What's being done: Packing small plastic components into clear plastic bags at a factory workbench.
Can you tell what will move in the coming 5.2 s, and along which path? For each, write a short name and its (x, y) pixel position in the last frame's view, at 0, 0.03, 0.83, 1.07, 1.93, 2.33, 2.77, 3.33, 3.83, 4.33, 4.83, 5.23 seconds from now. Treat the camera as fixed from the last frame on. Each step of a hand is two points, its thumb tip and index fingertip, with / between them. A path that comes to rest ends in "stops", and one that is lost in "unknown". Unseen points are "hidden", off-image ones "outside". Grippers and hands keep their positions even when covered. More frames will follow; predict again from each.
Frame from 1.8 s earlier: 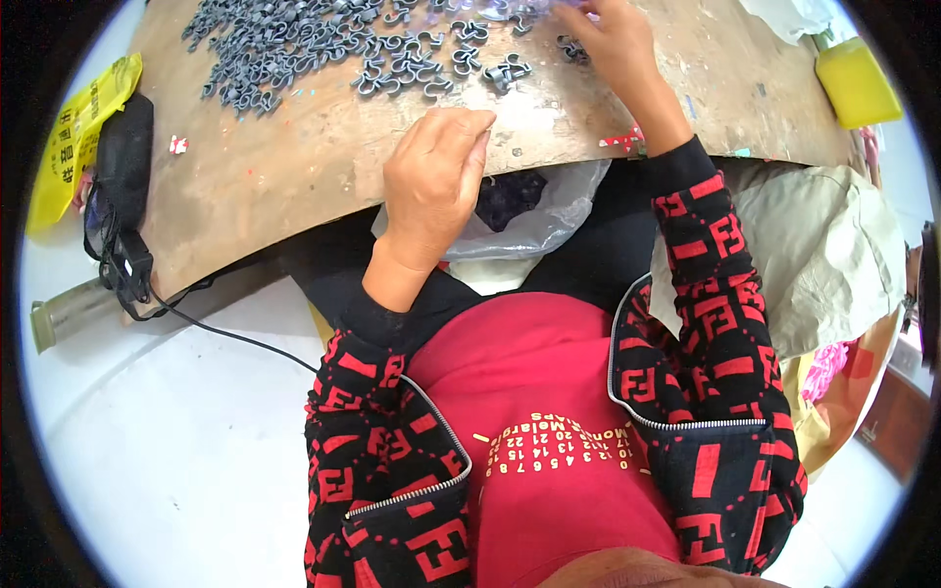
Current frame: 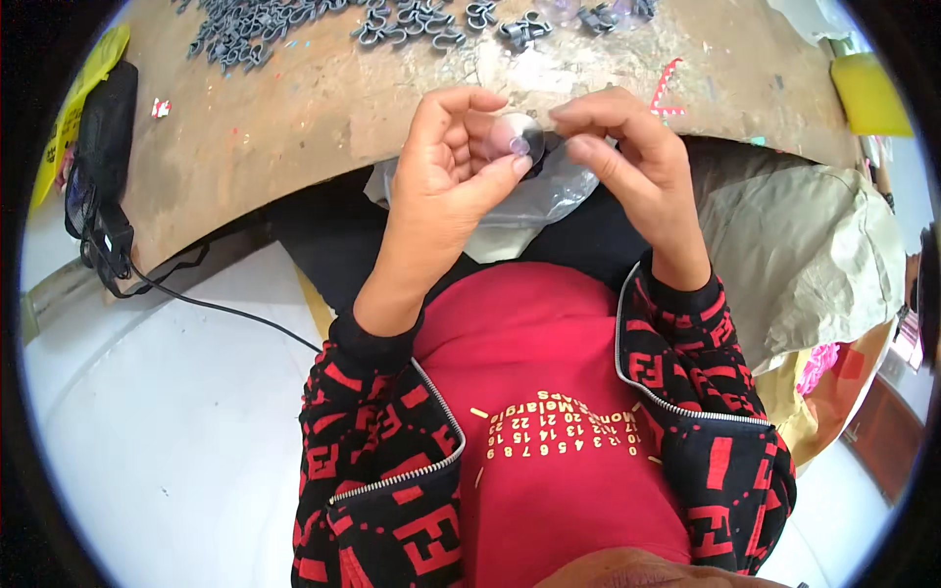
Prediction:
translucent purple suction cup: (515, 137) (515, 138) (523, 189) (506, 175) (488, 134) (511, 140) (508, 158) (528, 164) (523, 171) (514, 171) (511, 166) (521, 175)
grey plastic clip: hidden hidden hidden hidden (605, 16) (540, 127) (550, 153) (555, 162) (544, 170) (542, 172) (574, 156) (558, 169)
left hand: (524, 163)/(501, 106) (523, 159)/(501, 103) (521, 195)/(520, 184) (514, 184)/(512, 175) (482, 136)/(490, 115) (502, 135)/(514, 121) (494, 150)/(519, 134) (522, 164)/(525, 144) (518, 169)/(522, 166) (523, 174)/(522, 164) (499, 155)/(521, 172) (522, 173)/(526, 170)
right hand: (578, 139)/(565, 111) (569, 155)/(557, 122) (573, 131)/(565, 115) (657, 27)/(650, 16) (617, 20)/(617, 4) (558, 133)/(532, 92) (568, 161)/(549, 133) (561, 172)/(546, 149) (548, 184)/(542, 157) (550, 177)/(543, 157) (579, 167)/(566, 144) (564, 183)/(555, 160)

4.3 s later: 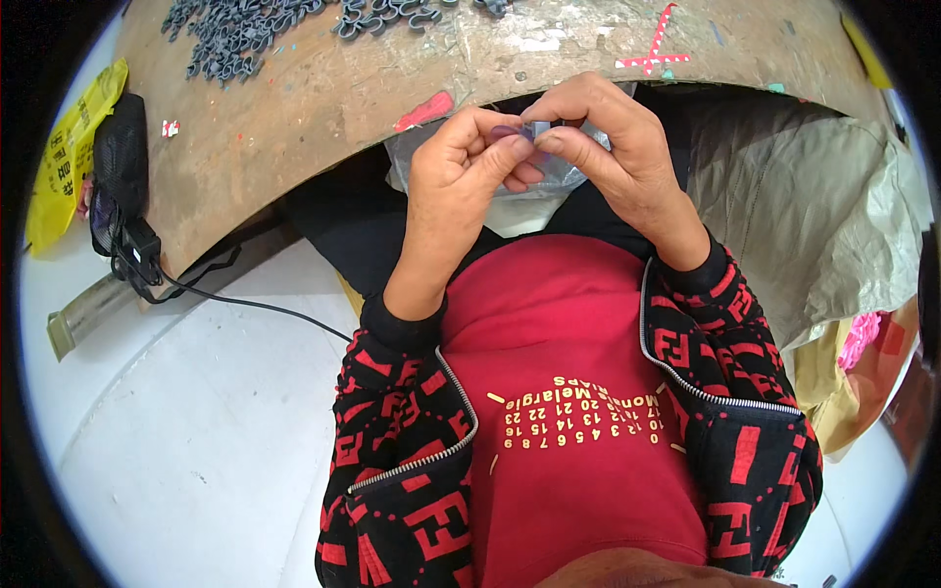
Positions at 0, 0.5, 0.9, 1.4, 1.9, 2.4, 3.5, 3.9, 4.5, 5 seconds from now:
translucent purple suction cup: (513, 135) (503, 129) (517, 137) (534, 135) (530, 133) (532, 131) (526, 149) (529, 144) (528, 163) (523, 143)
grey plastic clip: (540, 132) (570, 111) (554, 127) (555, 122) (556, 126) (556, 119) (552, 130) (551, 134) (556, 147) (540, 126)
left hand: (522, 137)/(522, 127) (488, 120)/(517, 135) (516, 135)/(522, 132) (530, 144)/(532, 124) (519, 135)/(519, 122) (521, 134)/(516, 126) (521, 140)/(523, 148) (515, 145)/(513, 135) (519, 150)/(524, 168) (516, 139)/(510, 126)
right hand: (549, 137)/(538, 117) (577, 123)/(561, 100) (562, 140)/(551, 119) (563, 133)/(556, 106) (563, 136)/(557, 113) (562, 131)/(555, 116) (562, 139)/(544, 121) (552, 145)/(539, 123) (556, 192)/(560, 152) (563, 115)/(528, 114)

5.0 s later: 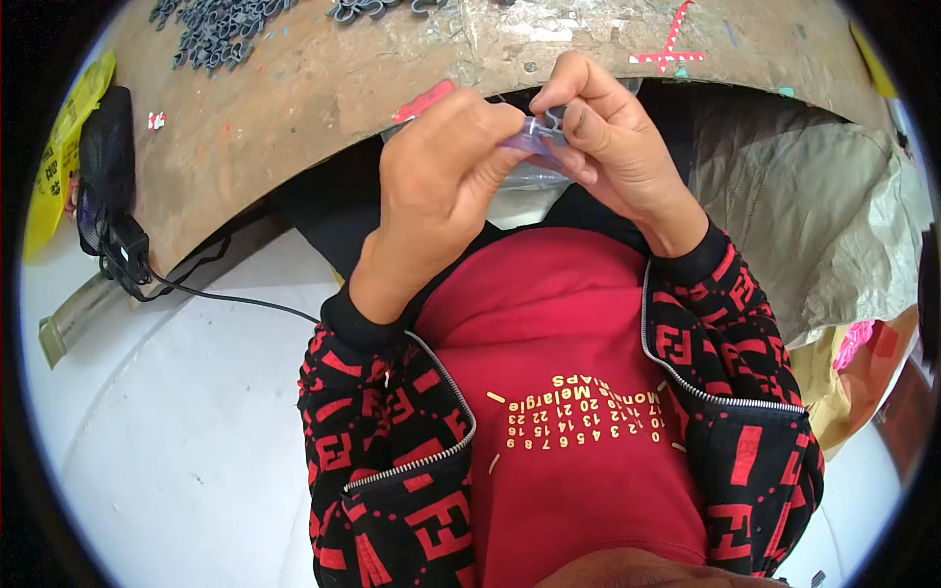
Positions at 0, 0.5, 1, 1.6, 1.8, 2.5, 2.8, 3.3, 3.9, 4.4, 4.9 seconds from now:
translucent purple suction cup: (531, 140) (529, 165) (529, 148) (528, 154) (507, 166) (515, 169) hidden hidden hidden hidden hidden
grey plastic clip: (551, 123) (554, 151) (550, 122) (548, 133) (522, 146) (530, 151) hidden hidden hidden hidden hidden
translucent purple suction cup: hidden hidden hidden hidden hidden hidden hidden (510, 127) (473, 123) (503, 122) (498, 116)
grey plastic clip: hidden hidden hidden hidden outside outside outside outside outside outside (557, 53)
left hand: (523, 136)/(517, 122) (523, 174)/(526, 182) (532, 162)/(531, 151) (537, 167)/(533, 161) (510, 172)/(511, 166) (505, 171)/(523, 176) (495, 158)/(486, 137) (489, 106)/(503, 77) (459, 120)/(472, 102) (495, 131)/(494, 101) (483, 120)/(489, 95)
right hand: (578, 114)/(537, 109) (557, 198)/(544, 154) (569, 122)/(541, 100) (556, 140)/(535, 120) (536, 158)/(520, 131) (540, 156)/(517, 136) outside (555, 145)/(548, 138) outside outside (568, 57)/(549, 20)

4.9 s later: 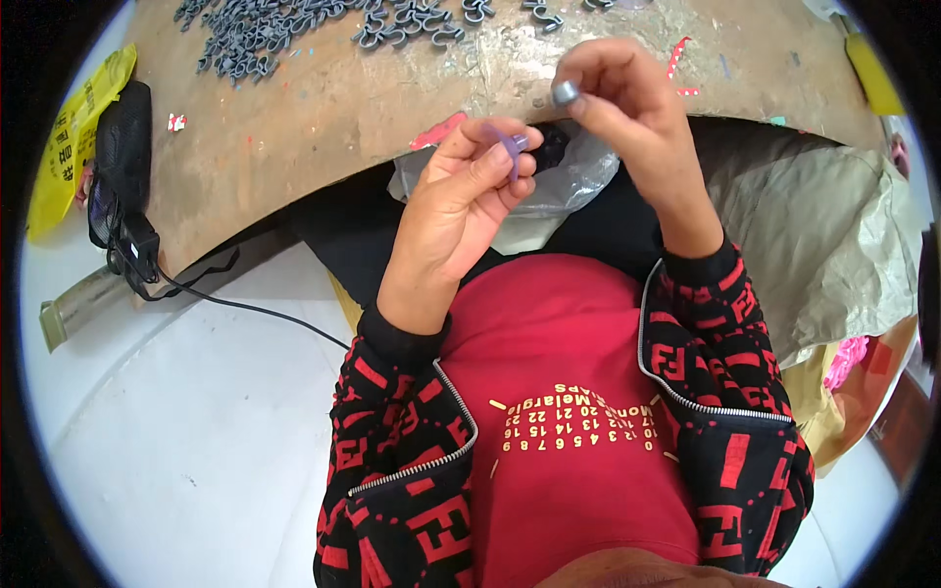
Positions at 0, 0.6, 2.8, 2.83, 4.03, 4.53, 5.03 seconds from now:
translucent purple suction cup: (509, 148) (517, 155) (532, 168) (531, 168) (528, 170) (524, 170) (529, 178)
grey plastic clip: (565, 93) (566, 151) (574, 152) (579, 155) (553, 166) (546, 166) hidden
left hand: (495, 152)/(500, 128) (504, 152)/(508, 136) (534, 163)/(544, 163) (533, 164)/(543, 165) (528, 169)/(524, 150) (516, 172)/(517, 157) (523, 182)/(524, 170)
right hand: (574, 95)/(558, 60) (562, 169)/(564, 138) (575, 149)/(569, 136) (582, 146)/(574, 134) (554, 147)/(553, 147) (549, 151)/(552, 149) (548, 163)/(546, 154)

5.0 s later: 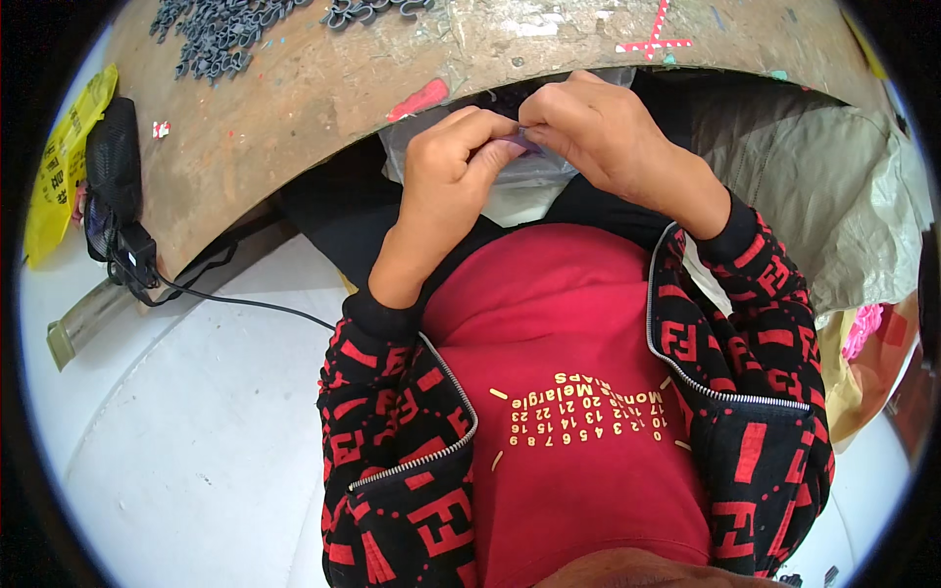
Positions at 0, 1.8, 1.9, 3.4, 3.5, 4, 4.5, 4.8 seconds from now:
translucent purple suction cup: (518, 141) (534, 144) (534, 143) (532, 133) (538, 129) (489, 70) (487, 67) (490, 75)
grey plastic clip: hidden (548, 127) (548, 125) (552, 125) (566, 121) (523, 66) stops
left hand: (512, 145)/(511, 134) (508, 145)/(513, 124) (509, 147)/(513, 124) (523, 135)/(525, 117) (515, 127)/(519, 109) (486, 88)/(479, 48) (474, 77)/(482, 55) (477, 94)/(477, 62)
right hand: (535, 123)/(532, 115) (571, 110)/(536, 108) (573, 109)/(538, 107) (551, 153)/(548, 117) (559, 147)/(557, 110) (524, 83)/(522, 55) (528, 69)/(522, 46) (529, 73)/(522, 47)

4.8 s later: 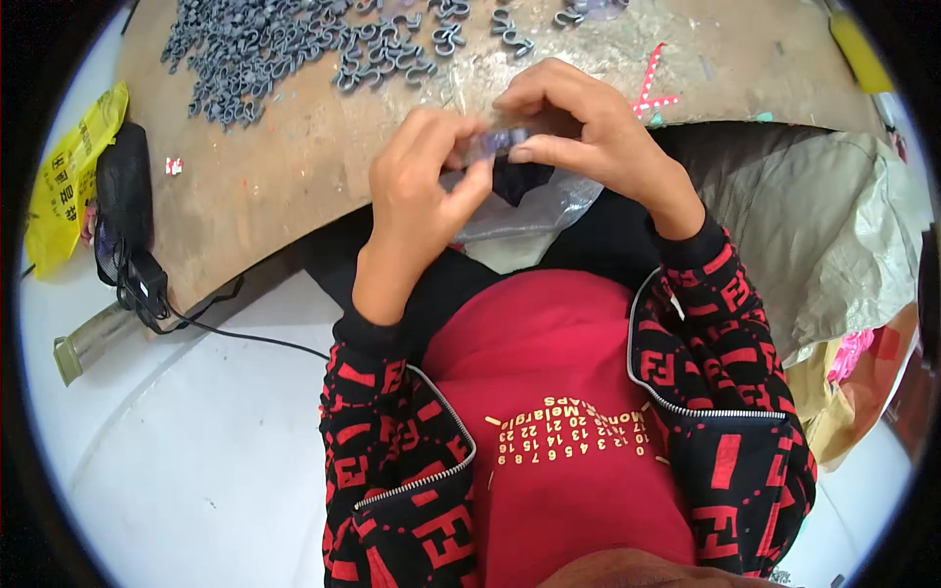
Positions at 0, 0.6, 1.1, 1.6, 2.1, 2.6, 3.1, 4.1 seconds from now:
translucent purple suction cup: hidden hidden hidden (480, 139) (539, 197) (546, 194) (539, 190) (530, 180)
grey plastic clip: (518, 44) (534, 53) (532, 56) (564, 61) (566, 183) (592, 161) (578, 177) (562, 173)
left hand: (477, 160)/(478, 131) (504, 143)/(511, 99) outside (455, 139)/(462, 124) (524, 196)/(517, 171) (547, 202)/(552, 184) (539, 189)/(553, 174) (537, 187)/(546, 182)
right hand: (526, 140)/(519, 114) (526, 59)/(533, 47) (539, 67)/(516, 40) (555, 73)/(561, 36) (554, 190)/(556, 161) (598, 165)/(587, 152) (588, 173)/(581, 154) (564, 173)/(563, 146)

